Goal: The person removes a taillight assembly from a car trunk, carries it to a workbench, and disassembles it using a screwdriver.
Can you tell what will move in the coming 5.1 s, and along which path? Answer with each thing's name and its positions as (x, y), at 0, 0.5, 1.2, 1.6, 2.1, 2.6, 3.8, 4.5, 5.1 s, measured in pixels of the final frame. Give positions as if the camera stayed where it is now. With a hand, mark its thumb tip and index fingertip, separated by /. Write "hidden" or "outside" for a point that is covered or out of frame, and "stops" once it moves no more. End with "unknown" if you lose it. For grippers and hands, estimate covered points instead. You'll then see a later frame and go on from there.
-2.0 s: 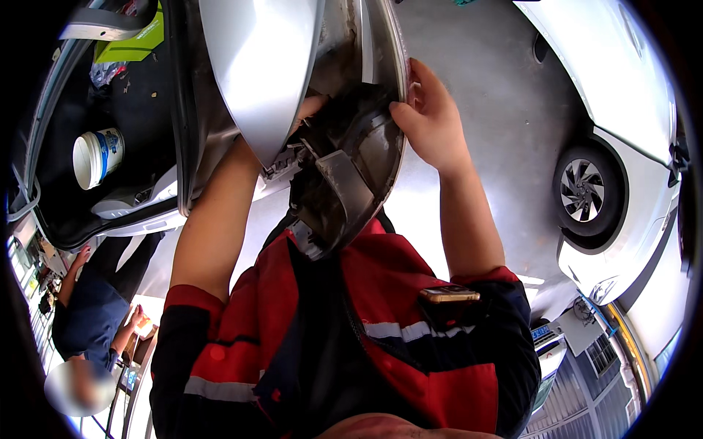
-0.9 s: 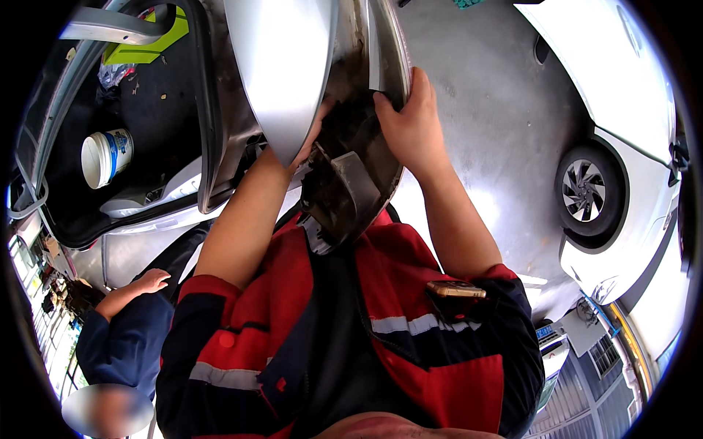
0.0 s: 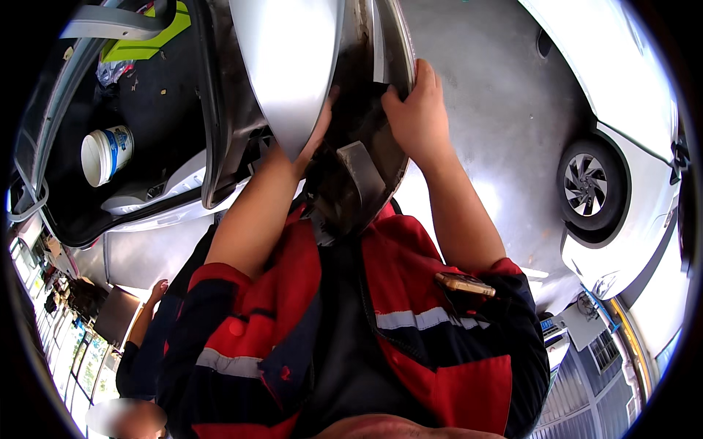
left hand: (333, 89)/(325, 89) (333, 90)/(323, 84) (320, 86)/(320, 75) (326, 92)/(321, 82) (326, 92)/(322, 82) (319, 90)/(320, 82) (329, 85)/(324, 74) (337, 83)/(331, 79) (338, 208)/(316, 163)
right hand: (393, 89)/(417, 63) (389, 88)/(418, 62) (381, 84)/(409, 61) (379, 85)/(406, 62) (382, 85)/(409, 61) (384, 87)/(409, 61) (390, 89)/(414, 62) (400, 82)/(424, 58) (417, 73)/(419, 69)

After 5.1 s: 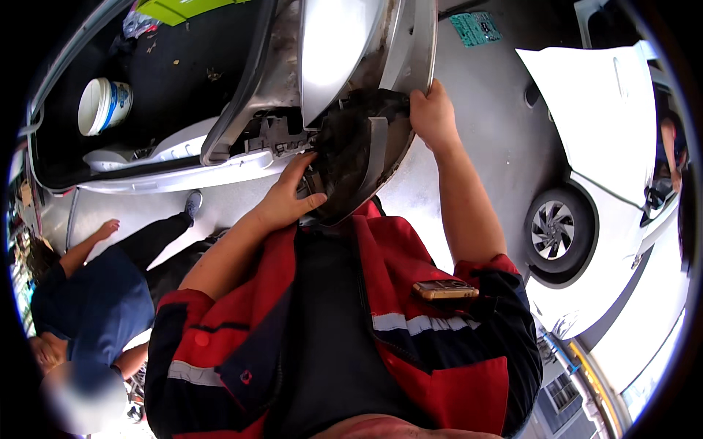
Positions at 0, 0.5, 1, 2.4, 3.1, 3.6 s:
left hand: (322, 198)/(309, 154) (375, 185)/(338, 140) (374, 179)/(359, 149) (338, 137)/(332, 124) (349, 118)/(346, 110) (350, 119)/(344, 110)
right hand: (416, 92)/(418, 91) (407, 92)/(407, 94) (383, 92)/(371, 86) (353, 95)/(344, 94) (345, 99)/(343, 93) (345, 99)/(340, 99)

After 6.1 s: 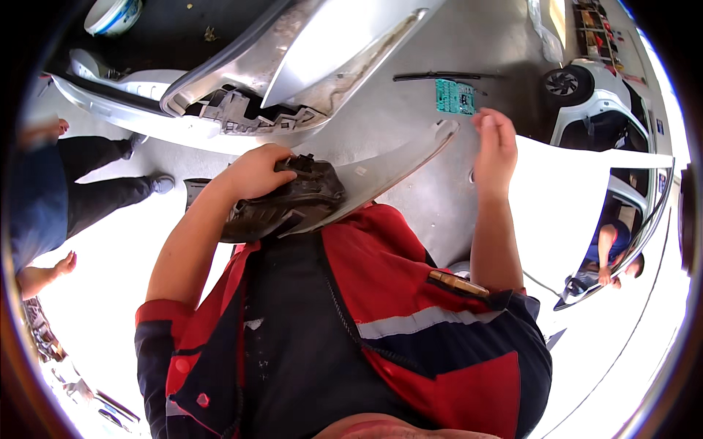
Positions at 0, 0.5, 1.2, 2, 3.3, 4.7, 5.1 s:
red and clear taillight assembly: (308, 192) (377, 226) (211, 318) (106, 296) hidden hidden hidden
left hand: (291, 176)/(291, 158) (320, 215)/(317, 191) (173, 353)/(173, 341) (96, 349)/(81, 327) unknown
right hand: (485, 118)/(480, 111) (520, 162)/(460, 120) (267, 286)/(225, 238) (114, 270)/(105, 253) unknown

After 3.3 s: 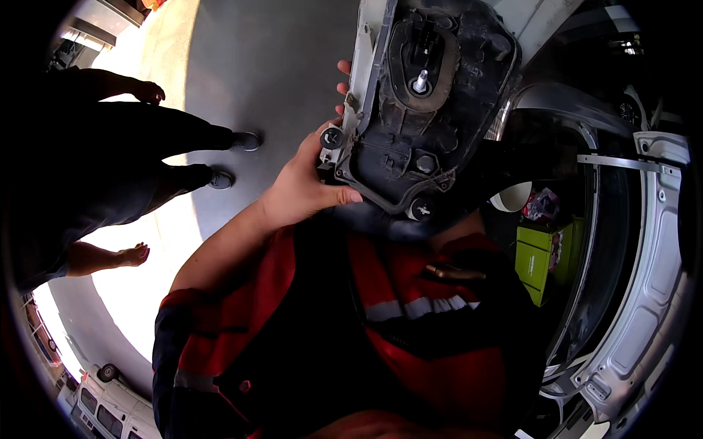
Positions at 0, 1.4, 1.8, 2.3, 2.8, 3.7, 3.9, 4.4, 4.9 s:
red and clear taillight assembly: (428, 110) (520, 46) (551, 72) (580, 77) (597, 89) (607, 80) (610, 78) (614, 69) (617, 58)
left hand: (358, 200)/(339, 123) (493, 39)/(497, 43) (525, 56)/(526, 56) (563, 63)/(562, 63) (587, 77)/(588, 82) unknown
right hand: (405, 70)/(341, 64) (542, 61)/(530, 60) (565, 89)/(559, 88) (596, 90)/(590, 87) (608, 103)/(604, 101) (617, 94)/(613, 88) (618, 94)/(614, 89) (622, 83)/(618, 78) (624, 71)/(621, 66)

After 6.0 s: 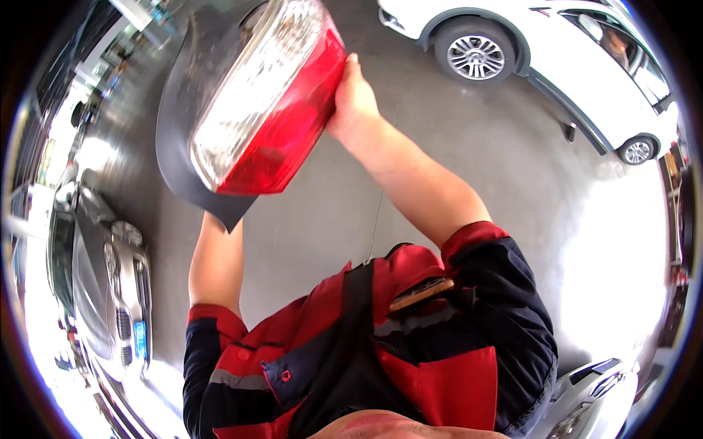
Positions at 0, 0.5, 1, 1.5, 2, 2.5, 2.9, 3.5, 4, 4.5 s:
red and clear taillight assembly: (258, 104) (284, 26) outside outside outside outside outside outside outside outside
left hand: (222, 130)/(239, 115) (270, 25)/(279, 25) (267, 6)/(279, 2) (272, 3)/(273, 4) outside outside outside outside outside outside
right hand: (352, 56)/(320, 60) (321, 10)/(302, 15) outside outside outside outside outside outside outside outside

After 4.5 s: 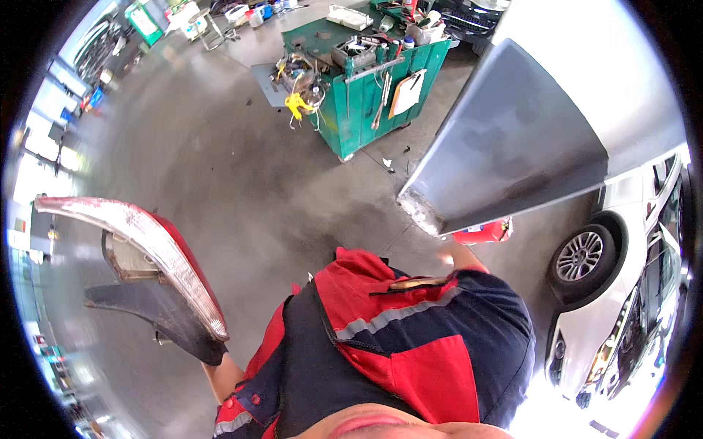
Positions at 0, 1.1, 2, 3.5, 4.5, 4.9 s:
red and clear taillight assembly: (154, 269) (178, 51) (267, 11) (279, 16) (307, 17) (311, 21)
red-handled screwdriver: hidden (401, 62) outside (402, 27) (321, 34) (283, 43)
flat white plastic case: (349, 16) (349, 16) (349, 16) (385, 33) (392, 34) (392, 34)
left hand: (224, 347)/(216, 339) (178, 100)/(179, 98) (227, 39)/(233, 36) (253, 9)/(266, 14) (287, 8)/(295, 12) (305, 18)/(303, 19)
right hand: (439, 254)/(441, 253) (394, 61)/(407, 63) outside (396, 30)/(403, 35) (319, 52)/(329, 58) (299, 23)/(306, 34)

